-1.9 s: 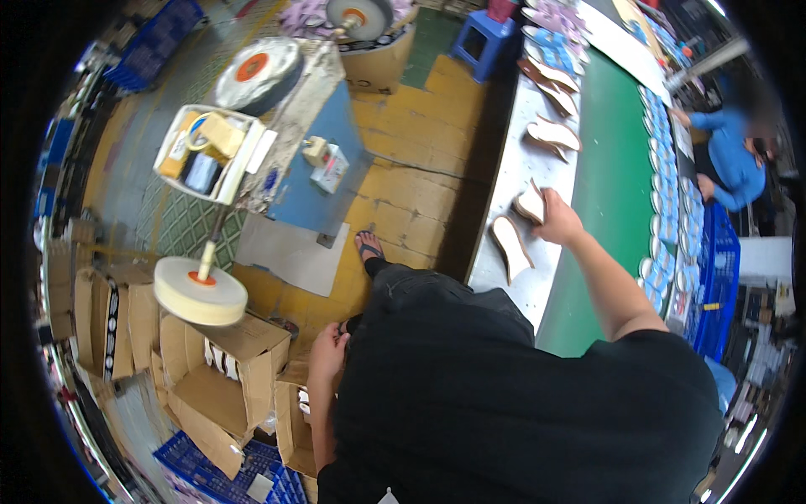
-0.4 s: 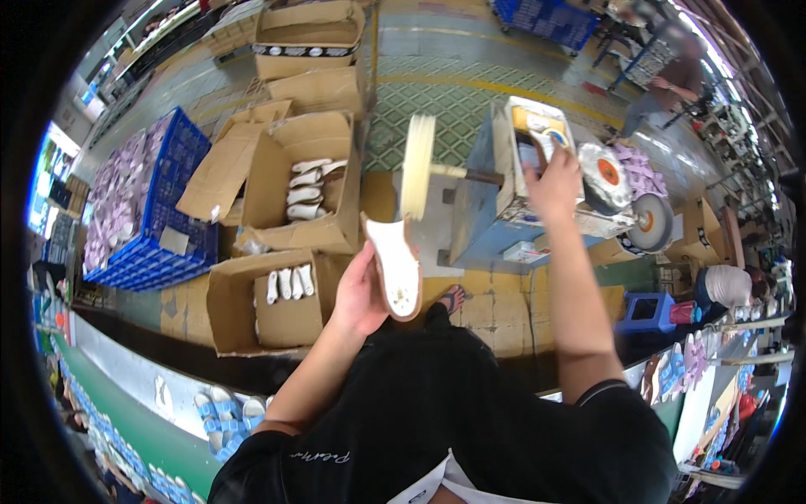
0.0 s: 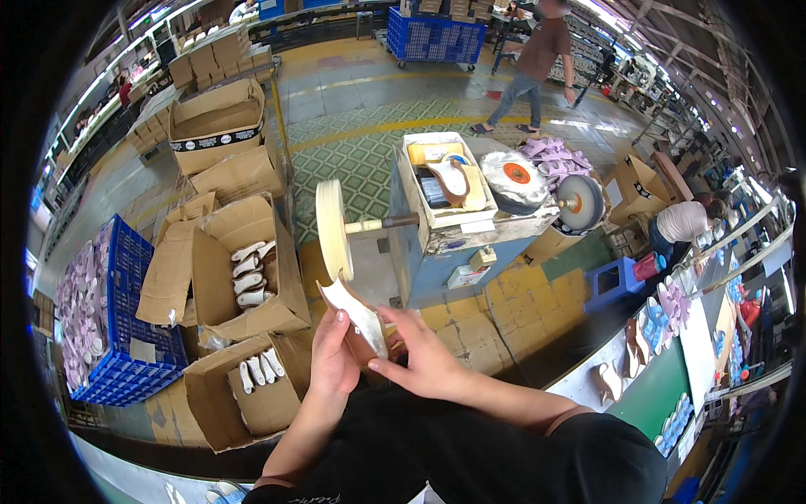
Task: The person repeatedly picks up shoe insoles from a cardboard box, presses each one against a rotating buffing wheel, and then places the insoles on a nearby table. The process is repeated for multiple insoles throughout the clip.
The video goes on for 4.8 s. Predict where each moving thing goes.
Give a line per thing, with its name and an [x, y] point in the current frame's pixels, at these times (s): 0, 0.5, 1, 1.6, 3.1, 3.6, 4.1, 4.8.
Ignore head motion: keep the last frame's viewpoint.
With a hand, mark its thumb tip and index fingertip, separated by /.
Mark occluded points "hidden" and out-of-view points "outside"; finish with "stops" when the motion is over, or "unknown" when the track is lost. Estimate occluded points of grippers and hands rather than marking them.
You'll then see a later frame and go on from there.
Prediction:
brown and white wedge sole: [359, 325] [350, 326] [359, 338] [364, 341] [365, 359] [367, 355] [333, 335] [330, 340]
left hand: [337, 311]/[351, 294] [328, 321]/[336, 297] [337, 337]/[348, 312] [337, 336]/[347, 295] [361, 324]/[376, 324] [363, 323]/[376, 322] [294, 312]/[327, 307] [318, 365]/[329, 306]
right hand: [373, 362]/[376, 313] [386, 344]/[376, 321] [382, 326]/[373, 320] [374, 336]/[373, 330] [377, 352]/[372, 340] [377, 340]/[381, 311] [380, 352]/[376, 324] [379, 341]/[372, 330]

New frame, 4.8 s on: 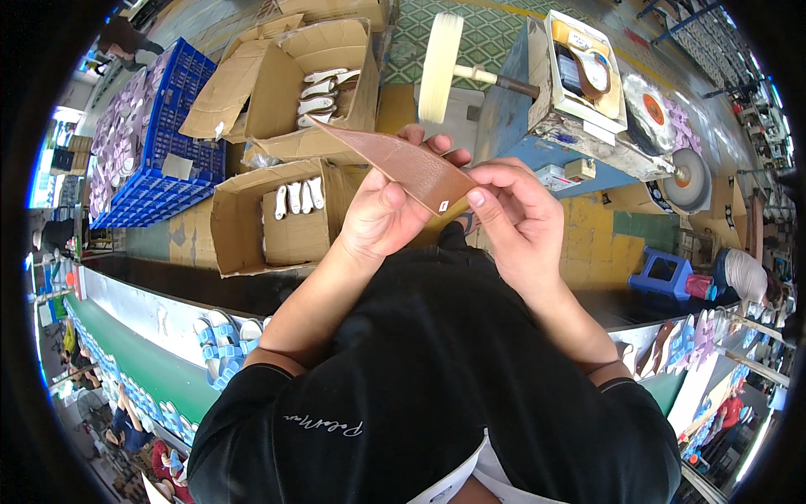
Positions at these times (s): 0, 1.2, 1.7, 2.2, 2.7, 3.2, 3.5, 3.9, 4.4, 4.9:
brown and white wedge sole: [409, 169] [394, 158] [396, 145] [396, 139] [404, 144] [414, 155] [436, 165] [444, 181] [435, 177] [427, 150]
left hand: [383, 194]/[422, 129] [395, 188]/[403, 128] [413, 157]/[425, 133] [413, 154]/[421, 139] [410, 159]/[427, 137] [400, 163]/[420, 128] [411, 165]/[417, 121] [418, 226]/[371, 116] [409, 165]/[408, 151] [408, 142]/[414, 137]
right hand: [471, 194]/[467, 176] [471, 199]/[473, 194] [457, 198]/[459, 186] [458, 173]/[461, 164] [465, 158]/[478, 127] [455, 198]/[479, 141] [469, 209]/[496, 152] [497, 211]/[511, 161] [463, 211]/[467, 170] [435, 160]/[432, 157]

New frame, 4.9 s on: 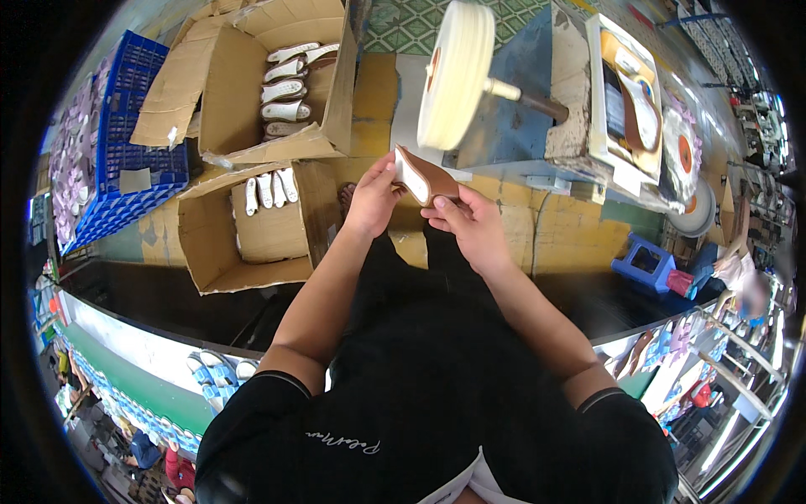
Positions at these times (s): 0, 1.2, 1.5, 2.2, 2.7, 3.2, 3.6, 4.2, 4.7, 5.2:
brown and white wedge sole: [424, 178] [421, 156] [421, 155] [462, 254] [492, 294] [499, 323] [456, 252] [434, 187] [434, 184] [444, 182]
left hand: [400, 166]/[406, 151] [415, 153]/[414, 131] [417, 152]/[416, 130] [453, 270]/[417, 182] [471, 321]/[423, 271] [445, 342]/[471, 311] [447, 266]/[432, 205] [428, 171]/[427, 158] [431, 177]/[430, 158] [438, 193]/[440, 156]
right hand: [437, 201]/[431, 191] [438, 173]/[426, 167] [437, 171]/[426, 165] [480, 305]/[490, 247] [509, 324]/[543, 260] [525, 331]/[528, 237] [449, 261]/[459, 200] [433, 159]/[425, 168] [434, 162]/[427, 167] [443, 175]/[440, 156]

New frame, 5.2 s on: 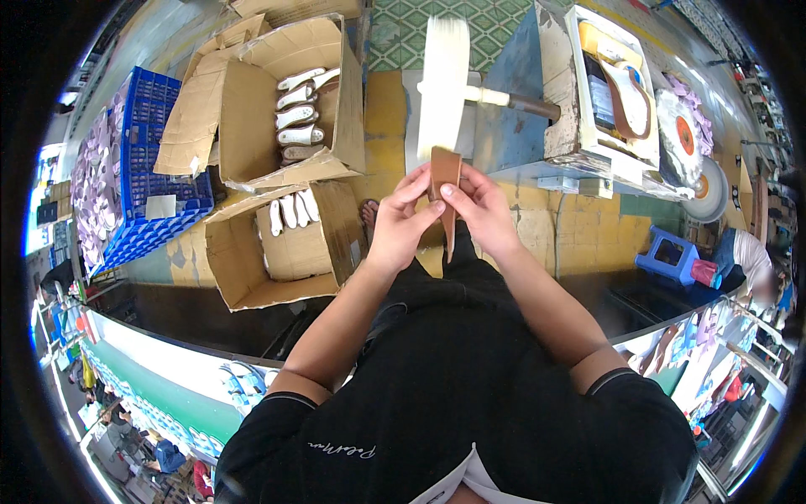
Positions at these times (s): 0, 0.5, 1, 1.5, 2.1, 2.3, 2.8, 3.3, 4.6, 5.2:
brown and white wedge sole: [445, 192] [519, 274] [515, 336] [480, 341] [449, 299] [446, 315] [444, 348] [468, 314] [473, 324] [478, 341]
left hand: [440, 202]/[438, 168] [479, 287]/[486, 257] [475, 330]/[484, 313] [471, 297]/[446, 252] [391, 275]/[388, 196] [390, 310]/[395, 197] [391, 355]/[387, 202] [378, 269]/[411, 223] [438, 325]/[412, 240] [420, 320]/[468, 276]
right hand: [443, 185]/[440, 168] [494, 292]/[531, 208] [486, 330]/[525, 261] [464, 324]/[492, 256] [477, 324]/[477, 272] [491, 323]/[494, 298] [491, 334]/[495, 315] [510, 308]/[504, 278] [526, 282]/[491, 276] [498, 307]/[496, 297]

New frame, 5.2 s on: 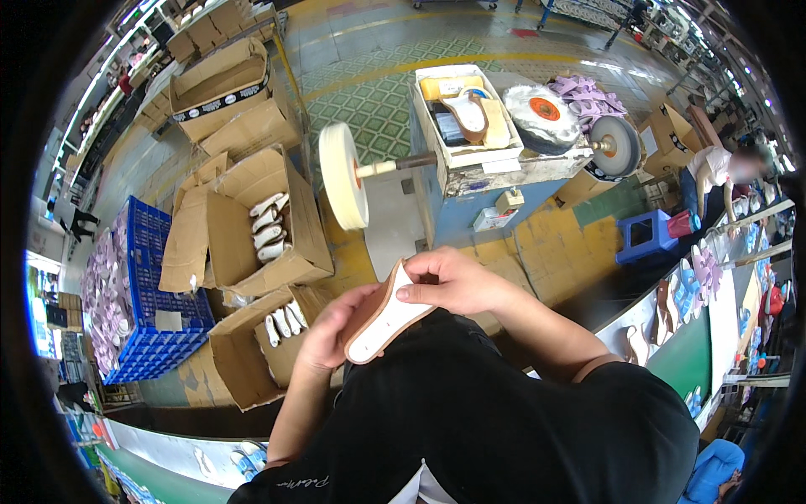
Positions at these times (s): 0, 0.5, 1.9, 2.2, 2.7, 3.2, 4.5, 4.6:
brown and white wedge sole: [384, 315] [405, 222] [461, 112] stops
brown and white wedge sole: [469, 116] [463, 103] [362, 271] [386, 267] [359, 278] [331, 278] [324, 324] [324, 325]
left hand: [336, 308]/[383, 286] [392, 236]/[394, 205] [370, 289]/[369, 259] [393, 289]/[397, 259] [371, 293]/[365, 258] [309, 278]/[330, 246] [293, 271]/[324, 293] [294, 272]/[325, 293]
right hand: [401, 292]/[404, 290] [457, 121]/[479, 97] [377, 300]/[377, 254] [403, 306]/[399, 257] [387, 308]/[377, 255] [368, 319]/[360, 249] [357, 333]/[333, 329] [357, 333]/[336, 330]

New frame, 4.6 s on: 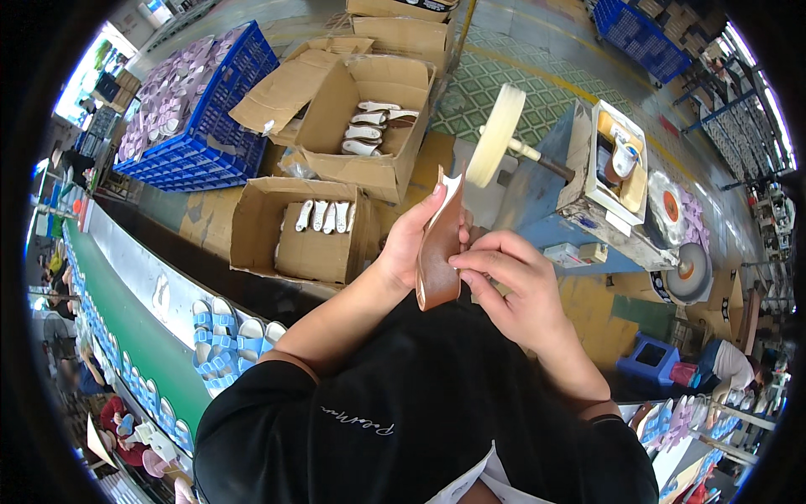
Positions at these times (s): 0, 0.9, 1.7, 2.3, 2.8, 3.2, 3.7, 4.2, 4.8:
brown and white wedge sole: [440, 246] [435, 234] [445, 215] [447, 215] [443, 218] [441, 214] [438, 218] [424, 232] [433, 235]
left hand: [435, 179]/[454, 218] [431, 166]/[464, 200] [427, 163]/[454, 186] [428, 166]/[452, 190] [422, 174]/[453, 183] [415, 165]/[446, 191] [412, 162]/[447, 182] [418, 175]/[451, 211] [449, 199]/[484, 209]
right hand: [467, 273]/[457, 258] [445, 292]/[461, 261] [471, 258]/[478, 254] [474, 257]/[480, 251] [471, 259]/[477, 254] [471, 255]/[479, 246] [472, 257]/[481, 254] [458, 255]/[462, 251] [457, 258]/[466, 253]

